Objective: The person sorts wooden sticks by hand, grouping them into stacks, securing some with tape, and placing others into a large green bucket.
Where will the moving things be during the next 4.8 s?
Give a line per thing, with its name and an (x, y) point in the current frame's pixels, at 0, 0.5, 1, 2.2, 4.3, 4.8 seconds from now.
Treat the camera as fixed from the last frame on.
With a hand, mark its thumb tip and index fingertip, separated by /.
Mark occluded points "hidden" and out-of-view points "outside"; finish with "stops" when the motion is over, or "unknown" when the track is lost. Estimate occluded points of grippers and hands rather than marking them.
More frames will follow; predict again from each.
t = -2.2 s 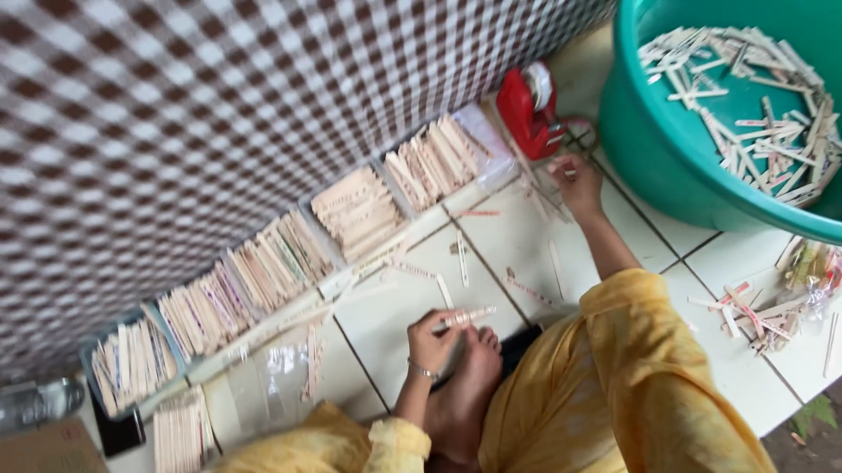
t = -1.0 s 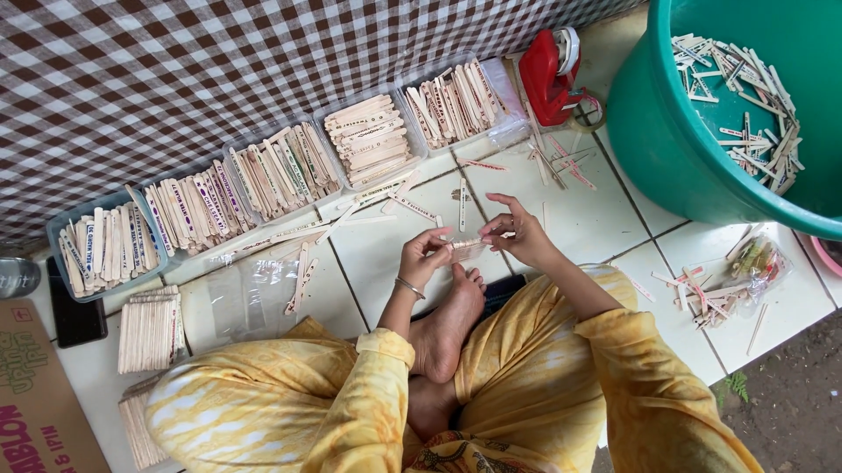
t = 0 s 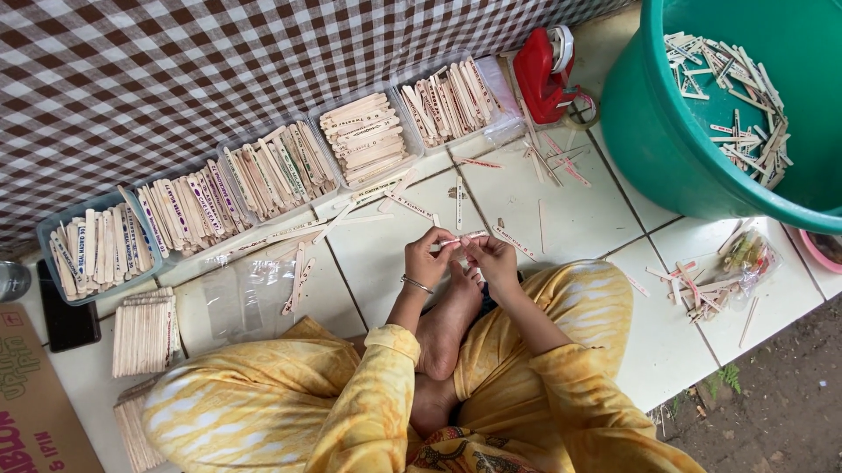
plastic-wrapped packet of wooden sticks: (463, 240) (456, 246) (383, 288) hidden hidden hidden
left hand: (459, 241)/(453, 238) (453, 244)/(446, 240) (385, 316)/(361, 258) (436, 303)/(419, 267) unknown
right hand: (461, 238)/(465, 248) (464, 249)/(466, 241) (391, 277)/(390, 275) (628, 196)/(630, 192) (641, 128)/(643, 94) (635, 141)/(598, 97)

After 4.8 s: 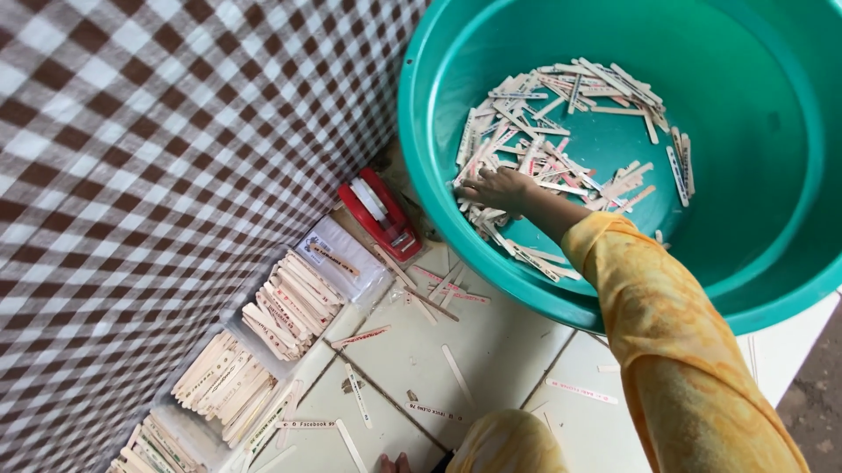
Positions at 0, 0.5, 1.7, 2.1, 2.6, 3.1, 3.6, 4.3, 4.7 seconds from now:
bunch of printed wooden sticks: hidden hidden (586, 199) (588, 241) (555, 172) (476, 282) (408, 376) (421, 329) (427, 378)
right hand: (525, 213)/(462, 192) (517, 221)/(500, 189) (581, 252)/(593, 186) (580, 267)/(566, 223) (571, 202)/(590, 181) unknown

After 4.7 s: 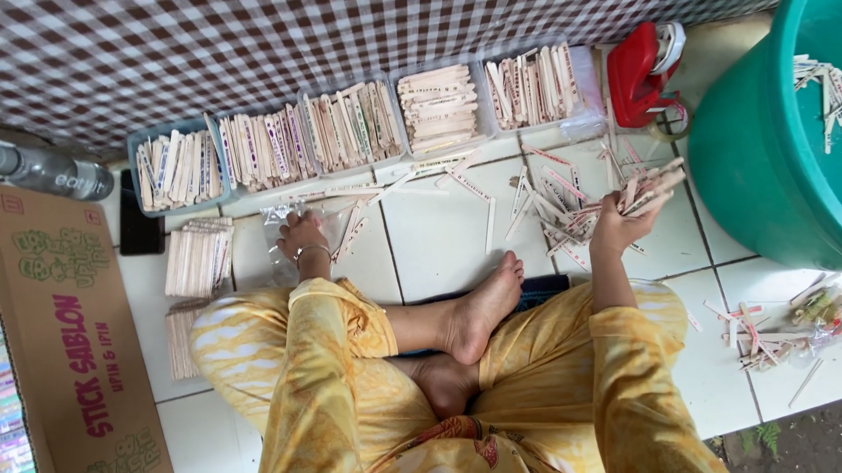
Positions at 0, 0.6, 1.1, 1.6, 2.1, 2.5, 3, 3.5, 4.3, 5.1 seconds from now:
bunch of printed wooden sticks: (647, 191) (572, 209) (565, 219) (565, 219) (565, 219) (562, 214) (573, 205) (620, 181) (573, 195) (560, 192)
small clear plastic bag: (292, 236) (311, 233) (373, 233) (420, 271) (436, 240) (474, 220) stops
left hand: (316, 226)/(312, 223) (316, 225)/(307, 223) (355, 224)/(346, 218) (420, 241)/(405, 253) (421, 238)/(404, 238) (417, 240)/(413, 215) (449, 220)/(440, 186) (443, 217)/(423, 195) (477, 248)/(475, 217) (507, 250)/(496, 189)
right hand: (610, 196)/(641, 182) (564, 225)/(583, 200) (482, 240)/(492, 229) (487, 232)/(485, 226) (472, 235)/(469, 238) (515, 234)/(548, 185) (556, 227)/(584, 193) (599, 195)/(624, 187) (555, 194)/(574, 187) (544, 203)/(567, 185)

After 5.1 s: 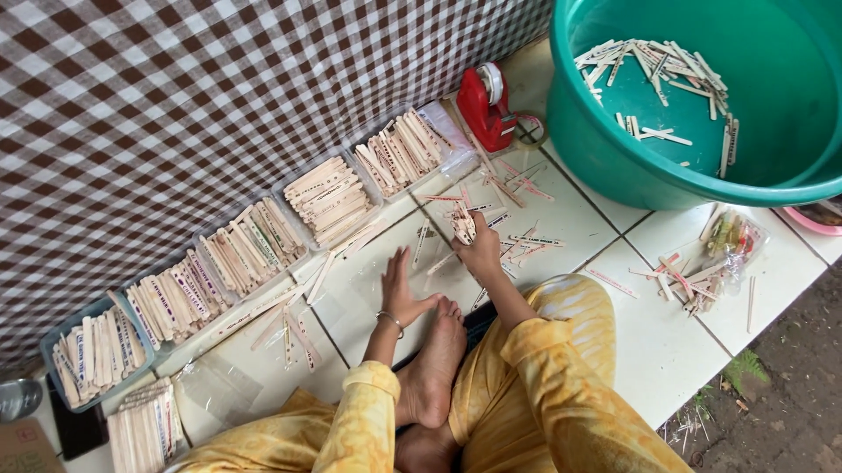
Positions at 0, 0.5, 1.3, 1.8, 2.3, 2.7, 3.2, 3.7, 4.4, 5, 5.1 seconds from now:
bunch of printed wooden sticks: (464, 226) (450, 250) (414, 251) (438, 249) (444, 261) (441, 254) (437, 299) (412, 322) stops
left hand: (439, 297)/(407, 247) (467, 251)/(458, 231) (424, 234)/(412, 230) (452, 240)/(437, 234) (463, 257)/(459, 250) (459, 255)/(444, 242) (456, 292)/(445, 285) (435, 307)/(418, 302) (425, 308)/(409, 307) stops
right hand: (453, 242)/(466, 219) (469, 233)/(473, 218) (453, 262)/(441, 242) (475, 238)/(473, 227) (459, 246)/(458, 224) (457, 256)/(458, 242) (451, 297)/(454, 283) (424, 321)/(423, 298) stops

